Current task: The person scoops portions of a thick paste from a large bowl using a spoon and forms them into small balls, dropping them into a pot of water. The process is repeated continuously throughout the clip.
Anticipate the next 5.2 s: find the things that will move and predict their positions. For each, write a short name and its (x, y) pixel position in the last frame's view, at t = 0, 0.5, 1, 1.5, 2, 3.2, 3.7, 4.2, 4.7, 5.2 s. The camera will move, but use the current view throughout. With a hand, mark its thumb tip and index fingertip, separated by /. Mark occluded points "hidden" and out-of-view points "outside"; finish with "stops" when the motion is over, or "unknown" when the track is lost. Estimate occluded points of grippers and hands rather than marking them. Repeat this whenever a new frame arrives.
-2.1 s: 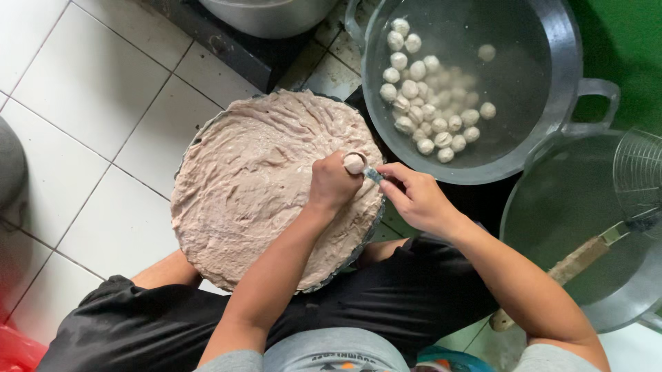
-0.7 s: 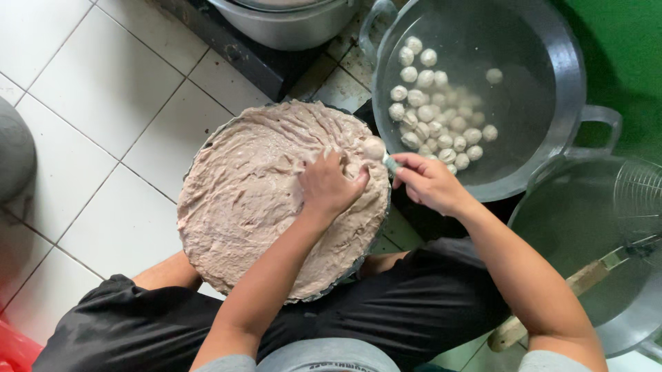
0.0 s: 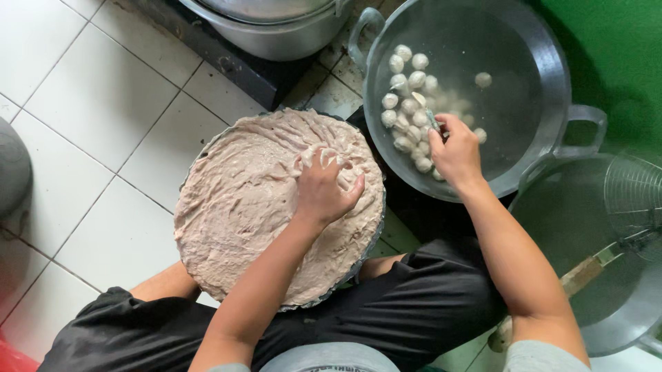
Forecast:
small metal spoon with teal handle: (427, 112) (367, 171) (387, 155) (393, 153) (353, 184) (396, 137) (352, 181) (411, 128) (356, 182) (405, 137)
left hand: (362, 179)/(348, 168) (358, 175)/(342, 169) (362, 174)/(341, 176) (363, 180)/(349, 185) (348, 178)/(340, 172) (354, 171)/(338, 178) (348, 175)/(341, 169) (358, 177)/(338, 177) (352, 175)/(345, 172) (361, 180)/(341, 183)
right hand: (430, 128)/(436, 116) (380, 188)/(376, 168) (396, 170)/(390, 155) (401, 170)/(400, 150) (366, 198)/(356, 179) (402, 155)/(404, 143) (369, 195)/(359, 180) (418, 142)/(421, 125) (371, 193)/(359, 180) (414, 146)/(415, 131)

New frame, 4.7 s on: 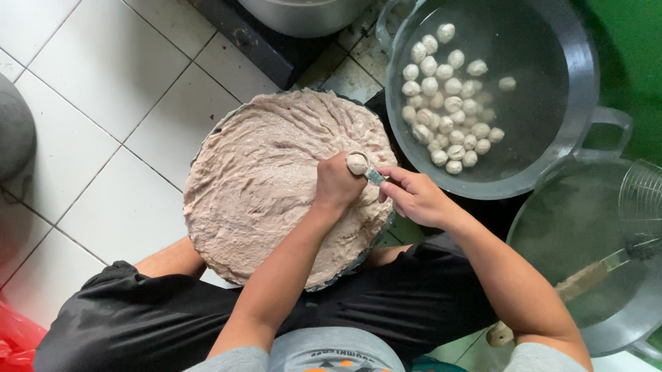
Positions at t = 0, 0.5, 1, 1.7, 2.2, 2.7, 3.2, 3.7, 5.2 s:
small metal spoon with teal handle: (369, 173) (422, 131) (368, 177) (461, 117) (392, 155) (386, 163) (401, 150) (399, 152) (387, 160)
left hand: (365, 165)/(358, 162) (374, 171)/(353, 172) (363, 168)/(356, 165) (275, 160)/(239, 156) (371, 154)/(357, 152) (372, 163)/(356, 156) (377, 159)/(358, 157) (374, 163)/(353, 155) (378, 162)/(361, 156)
right hand: (384, 185)/(372, 171) (431, 141)/(433, 126) (384, 190)/(371, 174) (458, 136)/(469, 116) (407, 168)/(400, 160) (400, 175)/(389, 161) (413, 166)/(405, 150) (410, 170)/(401, 152) (402, 178)/(392, 159)

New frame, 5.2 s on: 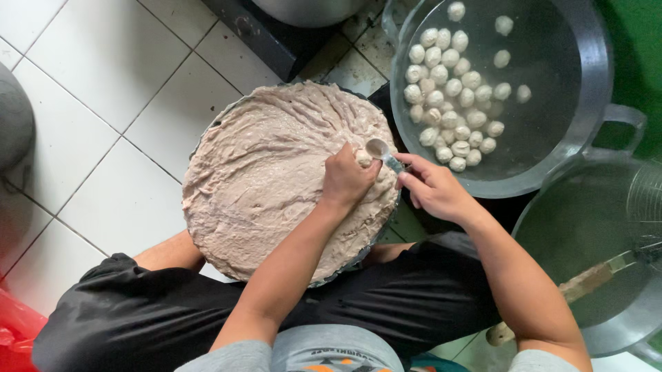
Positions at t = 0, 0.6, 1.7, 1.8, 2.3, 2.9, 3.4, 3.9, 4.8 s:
small metal spoon with teal handle: (388, 158) (454, 120) (385, 166) (388, 164) (416, 142) (409, 147) (403, 153) (414, 144) (395, 163)
left hand: (379, 160)/(361, 155) (359, 119)/(332, 98) (380, 157)/(370, 154) (381, 159)/(367, 154) (382, 155)/(363, 152) (379, 162)/(357, 157) (385, 157)/(366, 155) (383, 161)/(359, 159) (379, 167)/(367, 154)
right hand: (403, 176)/(392, 157) (454, 136)/(460, 114) (399, 181)/(386, 166) (406, 177)/(391, 165) (426, 158)/(418, 143) (422, 160)/(411, 149) (419, 167)/(409, 155) (426, 158)/(419, 149) (413, 175)/(400, 163)

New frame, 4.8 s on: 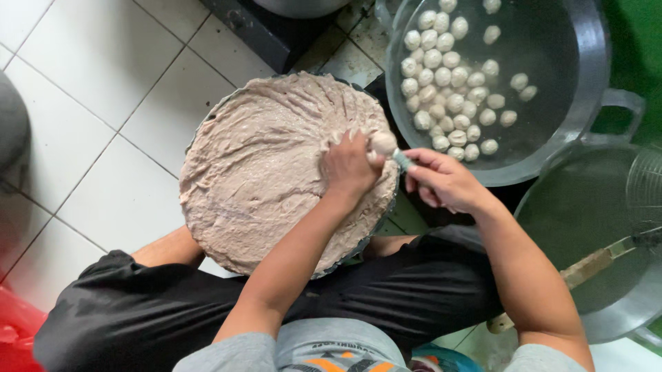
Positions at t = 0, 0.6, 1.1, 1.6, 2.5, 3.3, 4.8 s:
small metal spoon with teal handle: (397, 155) (472, 102) (461, 96) (463, 104) (391, 143) (463, 107) (384, 150)
left hand: (381, 159)/(369, 147) (310, 233)/(323, 173) (203, 253)/(245, 192) (282, 271)/(305, 222) (378, 144)/(360, 140) (390, 149)/(365, 146) (380, 140)/(368, 140)
right hand: (415, 168)/(402, 155) (472, 125)/(480, 112) (463, 120)/(470, 108) (463, 124)/(474, 108) (406, 160)/(400, 145) (464, 124)/(471, 107) (400, 164)/(389, 150)

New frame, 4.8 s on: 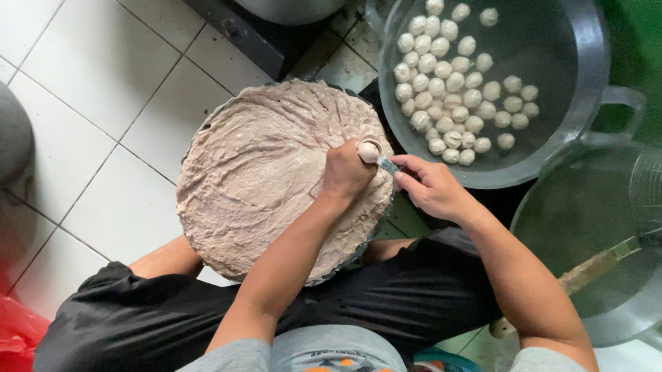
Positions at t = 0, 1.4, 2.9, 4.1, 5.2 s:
small metal spoon with teal handle: (382, 161) (384, 151) (437, 127) (449, 119) (403, 148)
left hand: (378, 152)/(366, 151) (373, 149)/(358, 145) (382, 158)/(355, 151) (345, 124)/(309, 105) (378, 155)/(357, 145)
right hand: (397, 175)/(386, 161) (399, 170)/(393, 152) (439, 148)/(442, 128) (450, 138)/(457, 113) (416, 162)/(404, 151)

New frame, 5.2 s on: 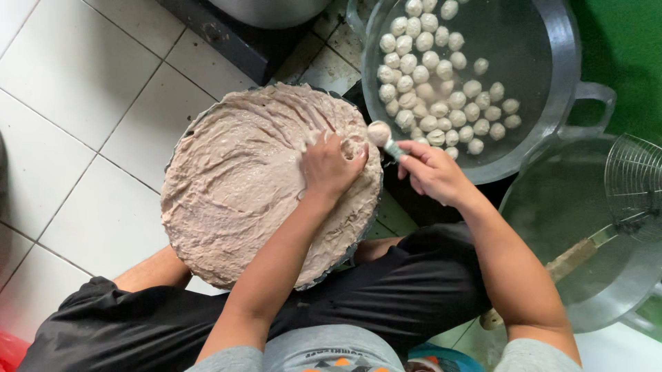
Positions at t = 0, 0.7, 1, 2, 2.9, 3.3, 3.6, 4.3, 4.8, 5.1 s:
small metal spoon with teal handle: (390, 146) (369, 160) (394, 146) (397, 143) (374, 157) (407, 134) (420, 123) (400, 139) (452, 111) (400, 135)
left hand: (366, 154)/(344, 145) (364, 154)/(358, 146) (366, 158)/(342, 149) (365, 156)/(343, 151) (365, 152)/(355, 148) (370, 158)/(346, 152) (369, 156)/(350, 154) (351, 159)/(331, 152) (302, 108)/(273, 104) (367, 146)/(354, 147)
right hand: (403, 159)/(391, 149) (384, 178)/(372, 157) (405, 160)/(394, 143) (410, 157)/(396, 145) (389, 171)/(379, 155) (417, 147)/(408, 133) (425, 141)/(421, 124) (409, 155)/(400, 139) (446, 127)/(459, 109) (413, 150)/(408, 140)

